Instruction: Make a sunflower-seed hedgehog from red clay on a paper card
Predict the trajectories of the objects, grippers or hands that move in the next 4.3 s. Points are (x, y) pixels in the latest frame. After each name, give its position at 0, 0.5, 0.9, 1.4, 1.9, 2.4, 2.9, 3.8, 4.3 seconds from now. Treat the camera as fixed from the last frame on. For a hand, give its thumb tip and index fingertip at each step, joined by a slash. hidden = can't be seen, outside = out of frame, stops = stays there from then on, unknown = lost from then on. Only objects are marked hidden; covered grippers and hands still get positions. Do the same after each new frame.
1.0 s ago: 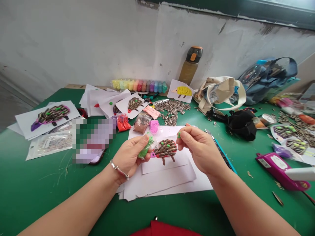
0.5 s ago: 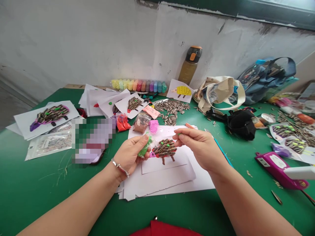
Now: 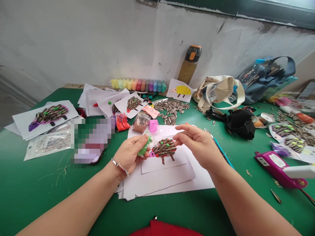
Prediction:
right hand: (179, 135)/(176, 131) (178, 136)/(174, 137) (174, 139)/(178, 146) (174, 143)/(172, 147) (170, 146)/(167, 152) (171, 147)/(169, 152) (176, 147)/(166, 151) (170, 148)/(169, 154) (170, 148)/(169, 154)

